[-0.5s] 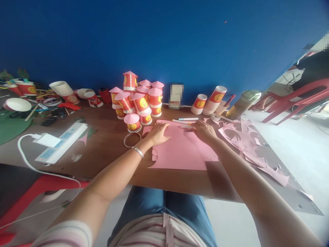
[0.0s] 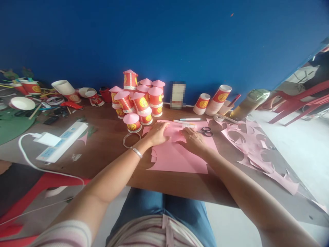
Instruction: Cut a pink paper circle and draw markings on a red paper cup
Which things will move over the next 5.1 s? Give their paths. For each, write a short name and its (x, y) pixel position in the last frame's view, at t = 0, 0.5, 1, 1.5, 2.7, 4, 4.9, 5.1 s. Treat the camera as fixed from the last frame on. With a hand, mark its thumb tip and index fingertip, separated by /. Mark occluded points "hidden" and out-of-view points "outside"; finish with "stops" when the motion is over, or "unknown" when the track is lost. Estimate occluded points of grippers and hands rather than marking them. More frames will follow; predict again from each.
pink paper circle cone: (175, 134) (175, 132) (176, 129) (178, 125) (179, 134) stops
left hand: (169, 138)/(170, 125) (171, 140)/(171, 129) (172, 131)/(171, 124) (174, 121)/(170, 119) (178, 130)/(175, 131) (183, 131)/(176, 135) (180, 128)/(176, 131) (180, 128)/(177, 132)
right hand: (177, 141)/(179, 135) (180, 139)/(180, 131) (181, 138)/(179, 131) (184, 130)/(185, 129) (183, 130)/(186, 134) (180, 135)/(182, 128) (183, 132)/(184, 128) (181, 134)/(182, 135)

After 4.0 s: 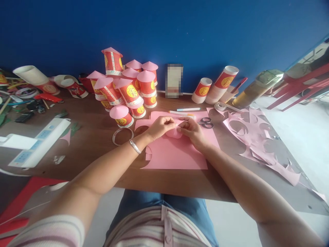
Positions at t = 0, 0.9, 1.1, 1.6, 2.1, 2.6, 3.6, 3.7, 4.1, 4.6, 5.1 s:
pink paper circle cone: (175, 130) (176, 128) (175, 129) (175, 129) (175, 128) (176, 127) (174, 126) (175, 125) (174, 124) (176, 122) (175, 120)
left hand: (180, 125)/(172, 129) (177, 122)/(173, 125) (177, 122)/(173, 126) (178, 124)/(173, 126) (178, 124)/(171, 127) (178, 124)/(170, 127) (176, 120)/(167, 124) (175, 119)/(166, 123) (174, 118)/(167, 123) (174, 117)/(173, 121) (172, 115)/(171, 118)
right hand: (176, 130)/(179, 120) (181, 126)/(181, 120) (178, 129)/(179, 129) (178, 128)/(181, 133) (176, 129)/(181, 134) (174, 131)/(181, 136) (186, 121)/(183, 131) (189, 118)/(184, 129) (185, 120)/(182, 125) (186, 119)/(185, 128) (186, 119)/(186, 125)

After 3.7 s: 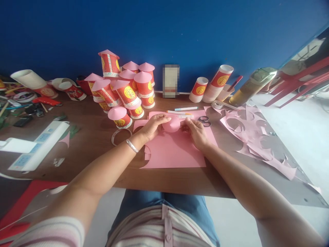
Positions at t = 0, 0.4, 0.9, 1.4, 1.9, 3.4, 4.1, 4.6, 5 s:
left hand: (172, 118)/(164, 123) (172, 118)/(165, 122) (172, 117)/(170, 121) (169, 114)/(168, 118) (171, 116)/(171, 119) (173, 119)/(171, 122) (172, 118)/(169, 121) (169, 115)/(167, 118) (169, 114)/(166, 118)
right hand: (186, 117)/(182, 128) (182, 119)/(180, 124) (183, 118)/(183, 127) (183, 118)/(183, 124) (184, 118)/(181, 128) (178, 127)/(176, 126) (180, 124)/(181, 126) (183, 120)/(181, 127) (183, 120)/(183, 125)

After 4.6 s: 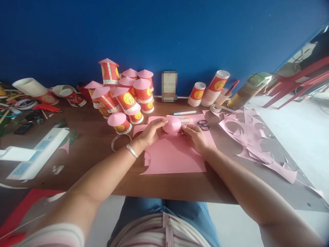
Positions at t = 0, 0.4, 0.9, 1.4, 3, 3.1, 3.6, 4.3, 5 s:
pink paper circle cone: (172, 126) (173, 125) (175, 125) (176, 126) (170, 143) (170, 143) (167, 135) (150, 136) (135, 139)
left hand: (168, 120)/(166, 123) (168, 119)/(166, 123) (168, 119)/(168, 123) (169, 121)/(167, 127) (149, 129)/(147, 129) (156, 143)/(157, 138) (163, 135)/(158, 138) (145, 135)/(143, 131) (129, 139)/(127, 136)
right hand: (182, 125)/(180, 132) (182, 125)/(182, 130) (182, 126)/(182, 131) (184, 125)/(183, 131) (180, 128)/(180, 130) (181, 128)/(181, 130) (181, 128)/(182, 131) (171, 138)/(171, 140) (171, 140)/(171, 142)

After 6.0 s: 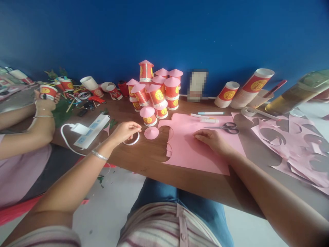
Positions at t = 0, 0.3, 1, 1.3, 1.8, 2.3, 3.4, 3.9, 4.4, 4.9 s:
thin white tape roll: (132, 138) (131, 137) (188, 134) (186, 136) (140, 136) (131, 133) stops
red paper cup with gold emblem: (227, 94) (227, 94) (227, 94) (227, 94) (227, 94) (227, 94) (225, 93) (229, 83) (234, 70) (211, 117)
left hand: (142, 129)/(140, 128) (136, 141)/(134, 127) (188, 145)/(193, 125) (188, 146)/(192, 128) (146, 141)/(142, 125) (141, 134)/(140, 125) (204, 146)/(203, 128) (201, 137)/(205, 125) (203, 129)/(196, 127) (196, 122)/(192, 121)
right hand: (194, 136)/(193, 138) (194, 136)/(193, 138) (203, 132)/(203, 138) (202, 132)/(200, 136) (201, 134)/(200, 137) (202, 133)/(200, 135) (220, 91)/(220, 88) unknown

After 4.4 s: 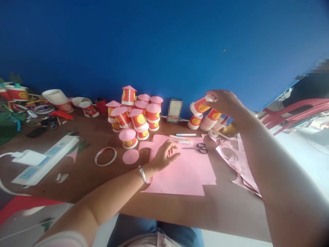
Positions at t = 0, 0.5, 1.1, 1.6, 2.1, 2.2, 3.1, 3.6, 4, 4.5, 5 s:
red paper cup with gold emblem: (202, 105) (187, 141) (205, 109) (196, 118) stops
red paper cup with gold emblem: hidden (180, 141) (182, 143) (184, 145) (178, 136) (179, 138) (171, 145) (174, 148) (173, 146) (170, 144) (180, 159)
left hand: (181, 153)/(176, 150) (175, 146)/(172, 144) (176, 146)/(174, 148) (177, 146)/(174, 148) (171, 141)/(170, 142) (172, 141)/(170, 143) (178, 149)/(173, 141) (179, 156)/(177, 141) (177, 152)/(174, 139) (174, 145)/(171, 138) (182, 173)/(186, 149)
right hand: (202, 104)/(204, 98) (189, 141)/(189, 133) (208, 111)/(211, 102) (200, 115)/(198, 107) (179, 148)/(178, 134) (177, 148)/(175, 135) (182, 144)/(176, 141) (184, 144)/(180, 141) stops

